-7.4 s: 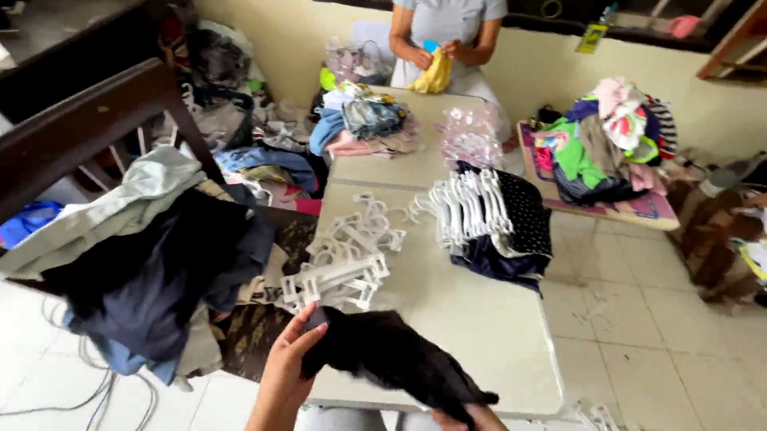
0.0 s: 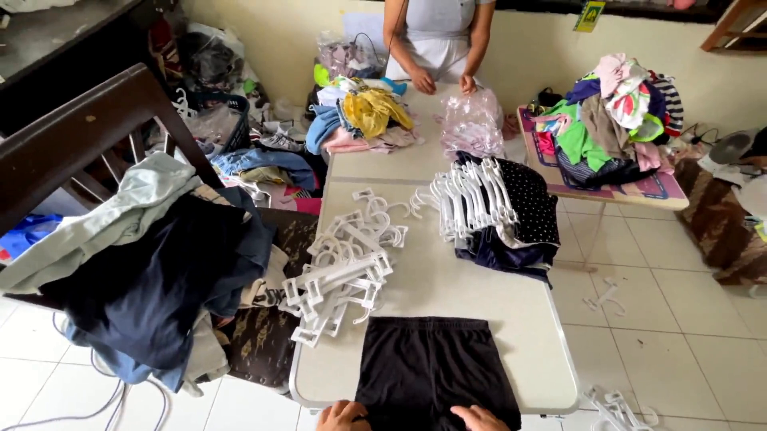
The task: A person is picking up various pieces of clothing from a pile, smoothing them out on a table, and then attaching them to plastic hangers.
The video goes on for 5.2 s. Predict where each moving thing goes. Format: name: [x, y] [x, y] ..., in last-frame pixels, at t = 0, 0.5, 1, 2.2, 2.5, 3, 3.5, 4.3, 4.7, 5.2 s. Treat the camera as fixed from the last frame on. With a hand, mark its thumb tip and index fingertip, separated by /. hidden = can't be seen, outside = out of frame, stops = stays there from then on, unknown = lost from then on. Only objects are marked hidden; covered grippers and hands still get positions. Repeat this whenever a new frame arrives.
black shorts: [434, 371] [422, 396] [421, 395] [421, 386] [427, 383] [421, 376] [420, 373] [419, 382] [418, 386] [420, 392]
left hand: [376, 428]/outside outside/[360, 424] [414, 391]/[410, 361] [390, 376]/[376, 346] [372, 367]/[368, 349] [366, 367]/[357, 361] [363, 365]/[357, 363] [359, 367]/[351, 352] [358, 366]/[351, 351] [356, 362]/[352, 346]
right hand: outside/[450, 407] outside/[441, 428] [421, 386]/[429, 347] [448, 367]/[454, 337] [473, 351]/[479, 337] [479, 359]/[476, 349] [483, 360]/[478, 353] [479, 361]/[472, 352] [470, 361]/[467, 351] [477, 360]/[483, 358]

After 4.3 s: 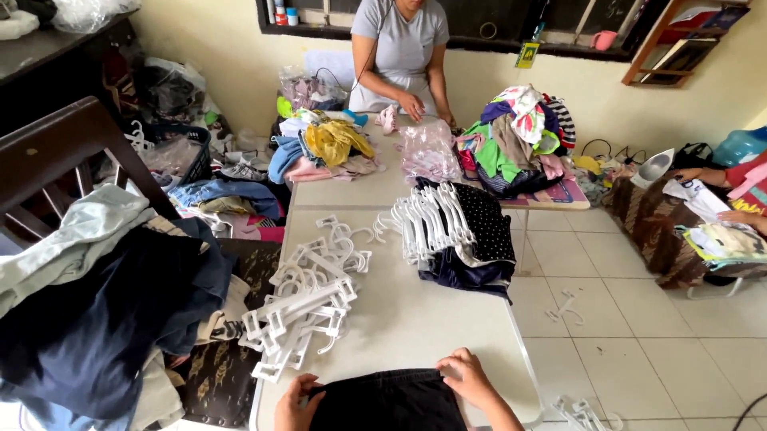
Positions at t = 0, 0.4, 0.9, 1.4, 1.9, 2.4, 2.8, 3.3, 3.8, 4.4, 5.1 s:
white plastic clip hanger: [302, 304] [302, 304] [302, 304] [302, 304] [302, 304] [302, 304] [302, 304] [304, 298] [308, 296] [324, 294] [318, 271]
left hand: [324, 393]/[316, 379] [323, 392]/[316, 378] [320, 388]/[317, 372] [331, 386]/[317, 367] [386, 411]/[376, 371] [384, 409]/[370, 367] [350, 398]/[336, 362] [298, 330]/[277, 302] [298, 331]/[275, 294] [308, 331]/[298, 303] [313, 315]/[298, 298]
right hand: [444, 377]/[437, 369] [435, 377]/[432, 367] [441, 376]/[447, 374] [444, 379]/[444, 357] [381, 393]/[384, 357] stops

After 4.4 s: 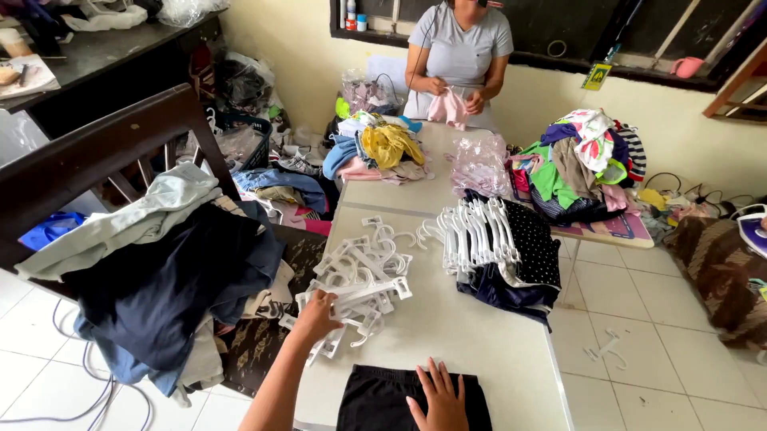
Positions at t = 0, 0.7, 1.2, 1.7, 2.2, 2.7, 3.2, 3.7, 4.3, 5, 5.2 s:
black shorts: [410, 401] [410, 401] [410, 401] [410, 401] [412, 428] stops
white plastic clip hanger: [362, 293] [359, 270] [351, 259] [415, 378] [416, 372] [413, 370] [415, 366] [415, 365] [415, 365] [416, 366] [418, 357]
left hand: [343, 327]/[336, 298] [349, 312]/[337, 293] [344, 305]/[326, 285] [378, 417]/[374, 377] [378, 399]/[375, 357] [353, 382]/[348, 369] [355, 378]/[348, 361] [366, 377]/[347, 360] [362, 375]/[359, 367] stops
right hand: [406, 394]/[415, 366] [406, 395]/[415, 366] [407, 395]/[415, 367] [417, 415]/[448, 354] [455, 392]/[458, 368] [452, 388]/[459, 365] [469, 369]/[465, 368] [471, 384]/[477, 364] [467, 382]/[468, 381] [453, 393]/[458, 355] [449, 387]/[454, 356]

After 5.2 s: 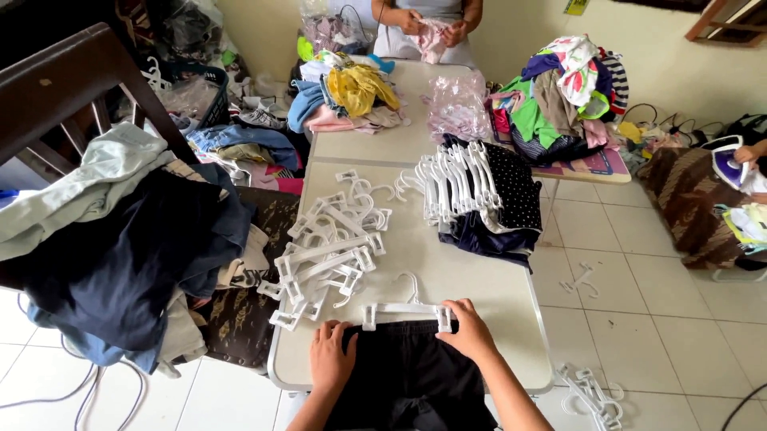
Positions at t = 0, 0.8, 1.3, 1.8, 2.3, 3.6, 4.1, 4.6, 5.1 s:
white plastic clip hanger: [406, 309] [425, 279] stops
left hand: [355, 335]/[350, 325] [356, 336]/[350, 328] [352, 329]/[347, 331] [352, 328]/[347, 330] [352, 332]/[346, 325] [352, 334]/[345, 333] [360, 329]/[348, 313] [402, 371]/[390, 327] [371, 380]/[354, 334]
right hand: [438, 335]/[442, 305] [449, 330]/[448, 321] [455, 320]/[461, 325] [454, 319]/[462, 325] [459, 327]/[464, 317] [460, 328]/[460, 328] [460, 327]/[470, 309] [400, 352]/[413, 319] [437, 358]/[448, 326]

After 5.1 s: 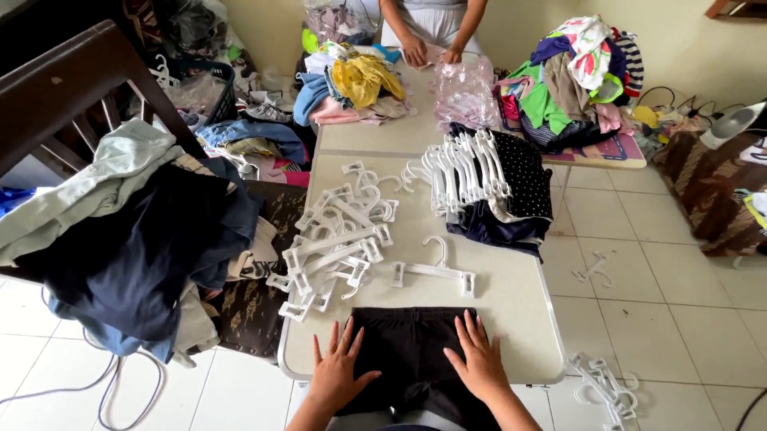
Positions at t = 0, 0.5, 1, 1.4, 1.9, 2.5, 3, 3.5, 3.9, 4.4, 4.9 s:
black shorts: [410, 357] [411, 366] [407, 389] [405, 382] [409, 380] [414, 383] [408, 385] stops
white plastic clip hanger: [434, 271] [434, 271] [434, 271] [434, 271] [434, 271] [434, 271] [433, 273] [425, 295] [411, 330] stops
left hand: [381, 373]/[362, 327] [339, 406]/[354, 400] [402, 373]/[412, 347] [401, 403]/[391, 339] [396, 408]/[387, 336] [388, 365]/[370, 324] [346, 336]/[353, 330] [346, 336]/[352, 332] [332, 337]/[325, 314] [340, 335]/[333, 318] [340, 337]/[336, 320]
right hand: [446, 350]/[457, 319] [460, 413]/[441, 402] [411, 356]/[419, 317] [418, 355]/[422, 320] [429, 350]/[433, 314] [456, 315]/[469, 299] [456, 282]/[467, 273] [455, 309]/[461, 300] [445, 336]/[453, 328] [446, 344]/[456, 338] [477, 330]/[476, 317]

